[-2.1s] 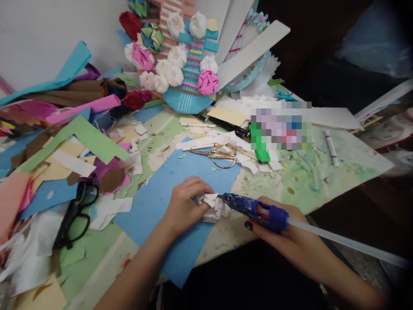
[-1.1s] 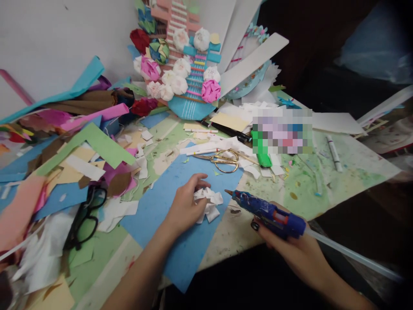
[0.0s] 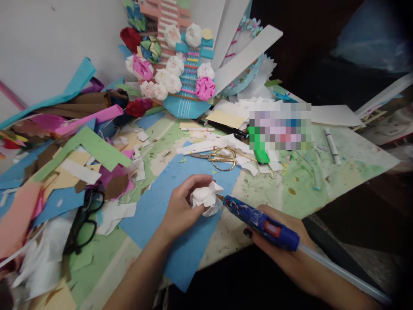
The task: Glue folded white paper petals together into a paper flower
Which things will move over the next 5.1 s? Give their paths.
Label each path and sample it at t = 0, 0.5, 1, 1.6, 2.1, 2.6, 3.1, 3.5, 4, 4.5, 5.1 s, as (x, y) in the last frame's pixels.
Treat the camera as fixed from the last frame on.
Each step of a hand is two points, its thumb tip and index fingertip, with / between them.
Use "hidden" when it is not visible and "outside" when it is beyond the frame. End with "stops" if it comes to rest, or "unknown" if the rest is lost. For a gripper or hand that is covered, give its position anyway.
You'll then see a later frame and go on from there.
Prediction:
blue hot glue gun: (261, 223) (260, 224) (262, 227) (264, 234) (262, 232) (264, 239) (271, 248) (260, 238) (269, 229) (277, 226) (271, 226)
left hand: (208, 202)/(212, 181) (208, 203)/(215, 186) (206, 205)/(217, 190) (210, 204)/(216, 188) (209, 203)/(217, 190) (209, 203)/(216, 194) (208, 204)/(215, 192) (210, 206)/(217, 189) (215, 202)/(217, 189) (217, 200)/(215, 192) (214, 204)/(217, 192)
right hand: (252, 229)/(259, 236) (250, 229)/(258, 234) (252, 232)/(263, 240) (255, 235)/(262, 243) (255, 235)/(260, 241) (257, 238)/(257, 241) (261, 243)/(258, 244) (255, 238)/(252, 237) (255, 234)/(258, 239) (258, 237)/(258, 240) (253, 237)/(254, 239)

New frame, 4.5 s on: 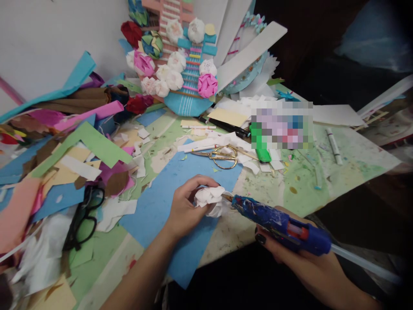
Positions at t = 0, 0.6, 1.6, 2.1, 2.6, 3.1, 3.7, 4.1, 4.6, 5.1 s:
blue hot glue gun: (280, 225) (273, 225) (287, 226) (305, 248) (283, 234) (270, 229) (273, 231) (270, 235) (291, 244) (291, 245)
left hand: (219, 198)/(217, 190) (216, 202)/(219, 190) (213, 200)/(216, 196) (212, 189)/(206, 183) (215, 192)/(205, 171) (217, 196)/(215, 181) (216, 194)/(218, 185) (217, 195)/(221, 182) (216, 194)/(215, 183) (216, 191)/(212, 182)
right hand: (261, 235)/(260, 238) (255, 235)/(256, 237) (264, 236)/(266, 239) (272, 248)/(267, 245) (263, 236)/(262, 233) (257, 231)/(260, 237) (257, 232)/(265, 241) (257, 235)/(265, 244) (269, 241)/(271, 246) (270, 242)/(269, 244)

